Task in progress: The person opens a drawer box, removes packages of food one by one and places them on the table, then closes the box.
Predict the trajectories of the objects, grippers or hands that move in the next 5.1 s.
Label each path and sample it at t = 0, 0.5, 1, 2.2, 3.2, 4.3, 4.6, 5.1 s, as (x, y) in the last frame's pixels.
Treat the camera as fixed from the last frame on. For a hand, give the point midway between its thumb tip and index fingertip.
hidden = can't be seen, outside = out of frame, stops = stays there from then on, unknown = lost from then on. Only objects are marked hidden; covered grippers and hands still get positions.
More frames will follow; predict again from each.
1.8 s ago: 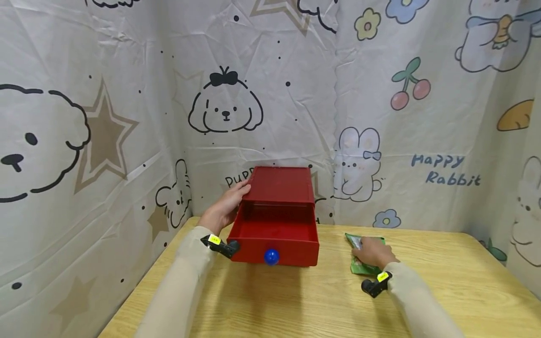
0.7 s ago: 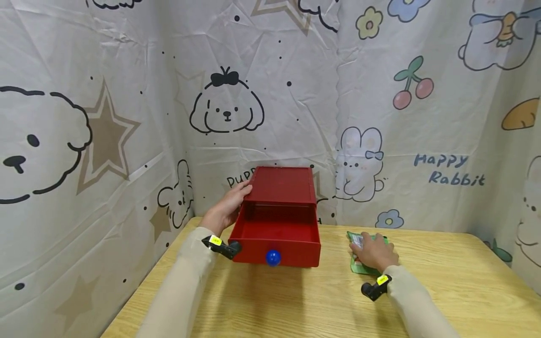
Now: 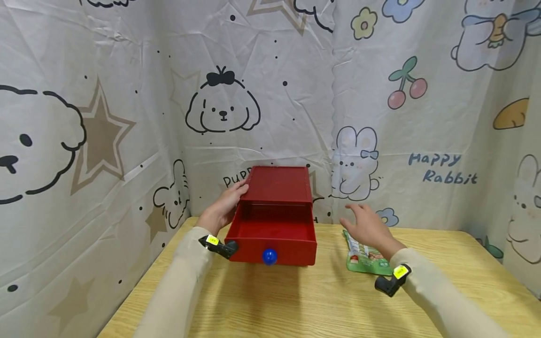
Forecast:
right hand: (340, 212) (335, 205) (324, 205) (273, 236) (261, 271) (264, 256) (266, 253) (265, 250)

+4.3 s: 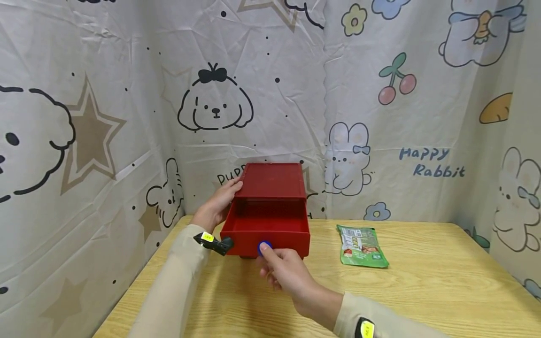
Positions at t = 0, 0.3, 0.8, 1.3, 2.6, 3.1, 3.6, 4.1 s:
red drawer with blue knob: (266, 232) (267, 229) (266, 226) (266, 225) (268, 220) (268, 218) stops
right hand: (259, 252) (260, 249) (259, 246) (259, 242) (260, 235) (261, 230) (261, 227) (262, 224)

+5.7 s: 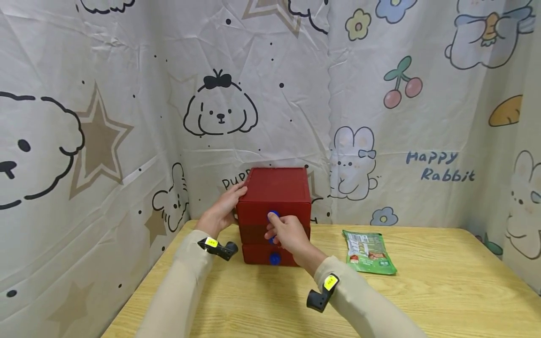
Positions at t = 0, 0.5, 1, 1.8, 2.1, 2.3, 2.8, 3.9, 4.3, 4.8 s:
right hand: (268, 221) (268, 220) (268, 219) (274, 241) (269, 239) (269, 237) (268, 237) (267, 240) stops

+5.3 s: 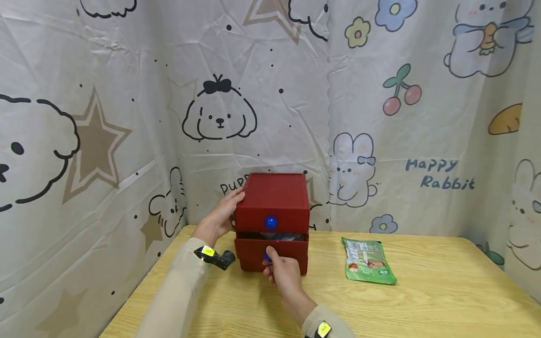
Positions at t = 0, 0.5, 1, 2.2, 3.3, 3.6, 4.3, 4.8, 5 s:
dark red drawer with blue knob: (271, 248) (271, 249) (271, 250) (271, 252) (270, 255) (270, 256) stops
right hand: (265, 252) (265, 254) (264, 256) (263, 261) (262, 266) (262, 266) (262, 268) stops

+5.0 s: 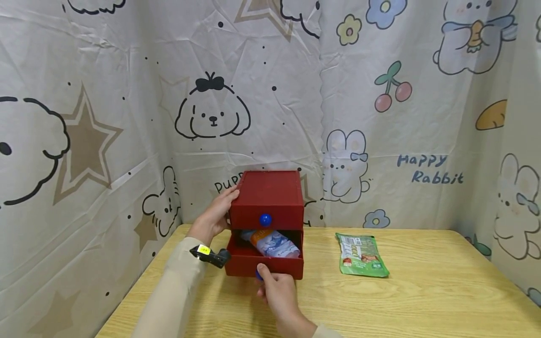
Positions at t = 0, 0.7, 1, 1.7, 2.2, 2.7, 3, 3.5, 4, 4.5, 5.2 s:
dark red drawer with blue knob: (265, 257) (264, 259) (264, 260) (263, 261) (264, 262) (263, 263) (263, 265) (263, 266) stops
right hand: (257, 270) (256, 272) (256, 274) (256, 276) (255, 278) (256, 281) (256, 282) (256, 286) (255, 288) (255, 290) (255, 293)

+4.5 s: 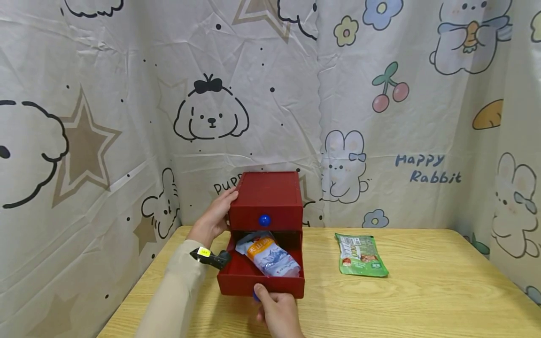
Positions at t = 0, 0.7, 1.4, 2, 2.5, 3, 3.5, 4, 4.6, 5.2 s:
blue and orange food pouch: (269, 254) (269, 254) (269, 254) (269, 254) (269, 254) (269, 254) (269, 254) (254, 250) stops
right hand: (254, 291) (254, 294) (254, 297) (253, 320) (264, 316) (264, 251) (255, 248) stops

